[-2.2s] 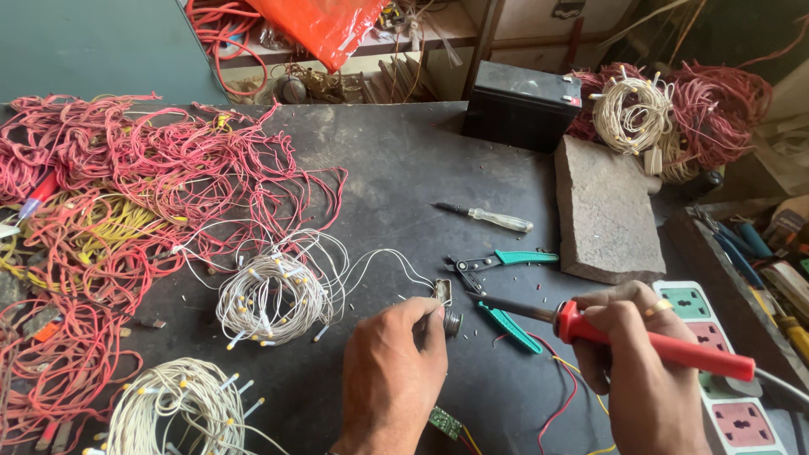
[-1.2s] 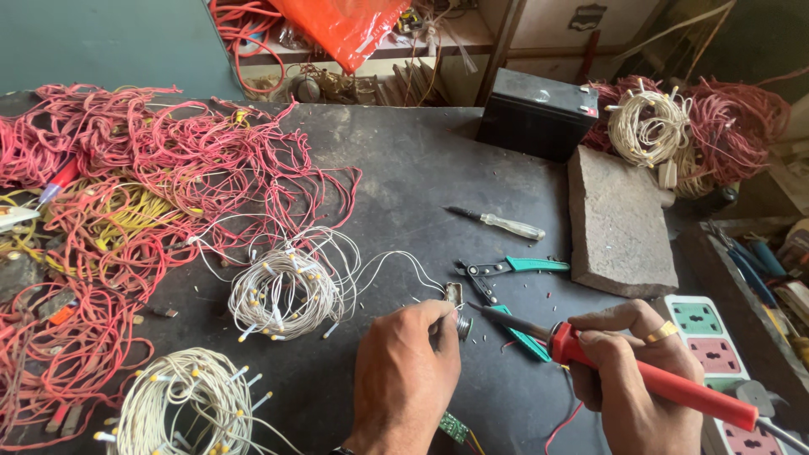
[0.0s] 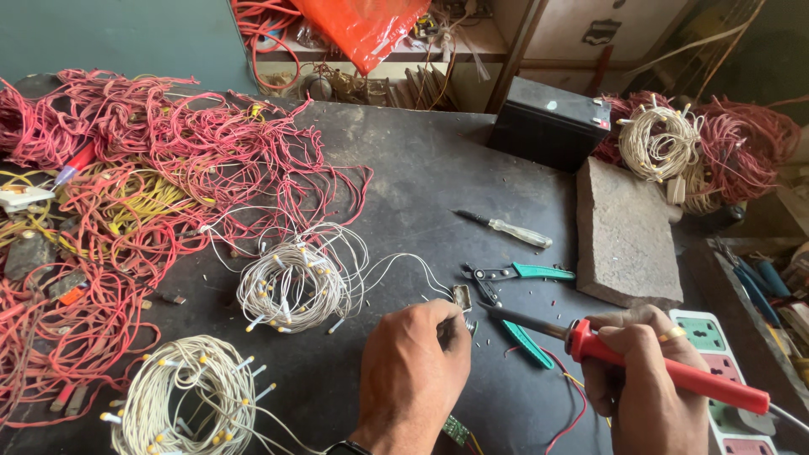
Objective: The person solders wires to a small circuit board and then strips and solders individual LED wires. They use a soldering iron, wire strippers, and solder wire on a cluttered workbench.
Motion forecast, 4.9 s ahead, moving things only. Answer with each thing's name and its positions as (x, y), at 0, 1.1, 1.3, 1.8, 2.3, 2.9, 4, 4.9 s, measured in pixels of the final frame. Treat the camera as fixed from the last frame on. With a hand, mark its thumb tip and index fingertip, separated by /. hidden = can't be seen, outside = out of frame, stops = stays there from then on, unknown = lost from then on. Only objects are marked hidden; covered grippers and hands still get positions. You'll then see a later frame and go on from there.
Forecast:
red-handled soldering iron: (617, 350) (639, 340) (612, 314) (521, 323) (515, 308) (547, 293) (596, 431) (587, 436)
green solder wire spool: hidden hidden hidden (467, 344) (466, 337) (492, 335) stops
thin white wire lead: (463, 312) (467, 339) (467, 338) (464, 339) (455, 334) (450, 349) (462, 364) (463, 363)
left hand: (462, 318)/(455, 319) (462, 351)/(456, 347) (459, 349)/(457, 341) (458, 348)/(453, 340) (451, 341)/(443, 336) (444, 353)/(442, 345) (459, 365)/(452, 358) (463, 365)/(457, 363)
right hand: (617, 327)/(598, 341) (649, 320)/(629, 320) (617, 307)/(608, 291) (504, 355)/(499, 317) (471, 367)/(488, 318) (521, 361)/(515, 308) (625, 445)/(624, 443) (616, 429)/(606, 431)

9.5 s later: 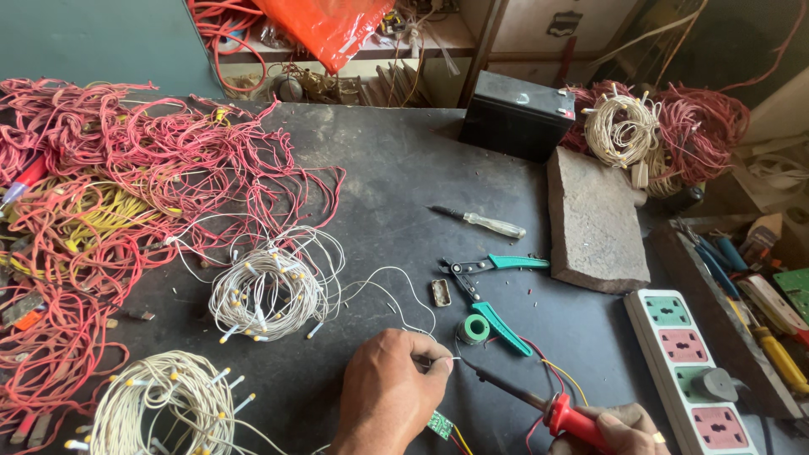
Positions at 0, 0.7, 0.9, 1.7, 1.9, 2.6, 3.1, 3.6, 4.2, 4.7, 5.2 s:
red-handled soldering iron: (570, 421) (569, 423) (567, 424) (567, 428) (567, 428) (583, 424) (643, 349) (625, 344) (521, 320) (481, 316) (486, 319)
green solder wire spool: (475, 329) (475, 329) (475, 329) (475, 329) (475, 329) (475, 329) (461, 329) (447, 329) (463, 336) (451, 334) (439, 331)
thin white wire lead: (451, 358) (452, 357) (452, 357) (451, 356) (451, 356) (451, 356) (482, 326) (444, 315) (446, 328) (409, 352) (414, 380)
small metal flux tin: (440, 293) (440, 293) (440, 293) (440, 293) (440, 293) (440, 293) (440, 293) (440, 293) (433, 305) (418, 330) (411, 335)
left hand: (448, 362)/(444, 358) (447, 361)/(444, 359) (447, 361)/(444, 359) (447, 361)/(443, 362) (448, 359)/(442, 358) (446, 357)/(440, 356) (472, 328)/(469, 320) (439, 317)/(435, 315) (445, 327)/(443, 333) (404, 353)/(397, 348) (407, 383)/(405, 376)
right hand: (604, 410)/(575, 411) (608, 419)/(595, 420) (605, 422)/(594, 420) (603, 432)/(592, 420) (604, 435)/(593, 422) (619, 431)/(586, 422) (665, 360)/(644, 346) (609, 347)/(615, 335) (471, 371)/(502, 321) (463, 359)/(465, 319) (460, 364)/(472, 321)

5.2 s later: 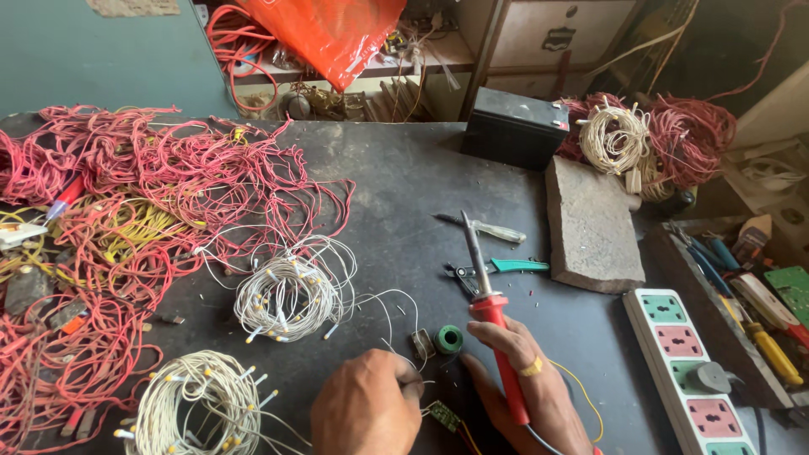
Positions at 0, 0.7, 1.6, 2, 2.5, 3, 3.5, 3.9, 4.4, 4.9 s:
red-handled soldering iron: (492, 321) (591, 397) (561, 422) (561, 421) (559, 423) (561, 422) (557, 432) (543, 445) (535, 443) (530, 439)
thin white wire lead: (423, 382) (444, 370) (438, 366) (438, 364) (438, 363) (438, 363) (424, 356) stops
left hand: (417, 384)/(414, 378) (438, 376)/(431, 373) (434, 367)/(427, 368) (435, 363)/(427, 365) (432, 368)/(427, 366) (433, 367)/(429, 366) (418, 359)/(407, 355) (415, 365)/(407, 359) stops
right hand: (467, 366)/(478, 323) (627, 412)/(600, 392) (592, 427)/(572, 413) (592, 430)/(573, 414) (590, 427)/(574, 415) (594, 427)/(577, 418) (577, 443)/(578, 419) outside/(552, 441) (542, 448)/(553, 439) (540, 450)/(543, 436)

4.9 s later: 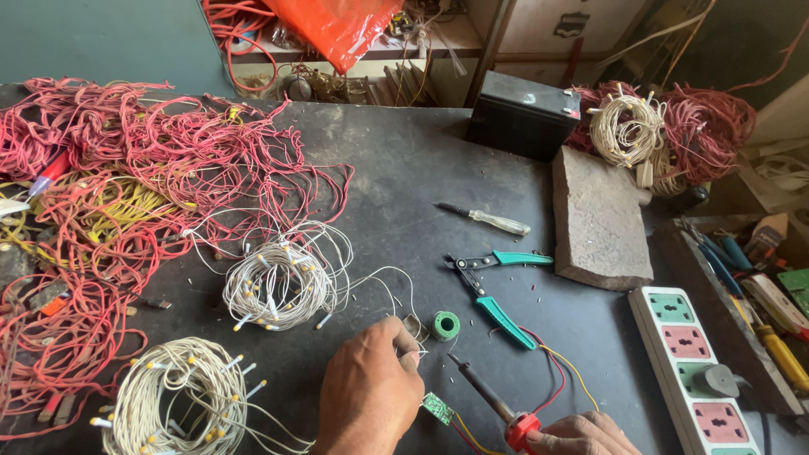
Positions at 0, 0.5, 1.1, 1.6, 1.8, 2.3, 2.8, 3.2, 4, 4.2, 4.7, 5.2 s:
red-handled soldering iron: (525, 434) (522, 439) (521, 438) (523, 436) (529, 436) (528, 437) (523, 437) (522, 436) (521, 436) (520, 437) (521, 436) (565, 426)
thin white wire lead: (420, 353) (420, 353) (420, 353) (421, 353) (425, 353) (433, 355) stops
left hand: (414, 359)/(405, 352) (413, 358)/(404, 350) (414, 359)/(404, 353) (415, 359)/(406, 354) (419, 361)/(411, 357) (428, 359)/(418, 360) (430, 361)/(422, 363) (430, 358)/(421, 360) stops
right hand: (534, 445)/(538, 431) (537, 441)/(530, 434) (535, 440)/(529, 437) (532, 441)/(532, 435) (546, 444)/(539, 434) (543, 448)/(540, 435) (535, 444)/(531, 434) (534, 446)/(529, 434) (531, 446)/(526, 436) (531, 447)/(528, 436) (532, 445)/(527, 434) (580, 444)/(559, 416)

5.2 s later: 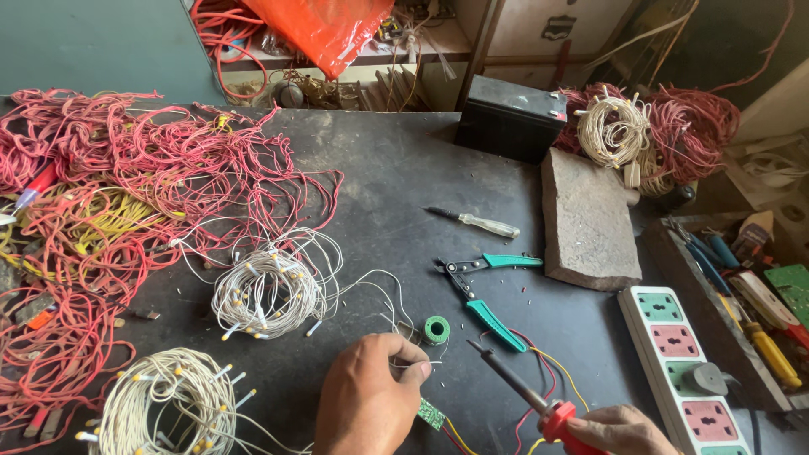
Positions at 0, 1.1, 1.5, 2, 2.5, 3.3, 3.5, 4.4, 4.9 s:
red-handled soldering iron: (562, 426) (580, 421) (577, 422) (578, 419) (576, 418) (552, 418) stops
thin white wire lead: (431, 363) (440, 347) (441, 348) (442, 348) (423, 362) (428, 359) stops
left hand: (425, 362)/(415, 359) (438, 347)/(424, 352) (438, 349)/(424, 355) (439, 349)/(425, 355) (416, 369)/(410, 371) (422, 365)/(412, 368) stops
right hand: (577, 443)/(556, 416) (616, 430)/(605, 422) (613, 426)/(609, 426) (611, 424)/(606, 423) (616, 421)/(600, 413) (582, 413)/(569, 414) stops

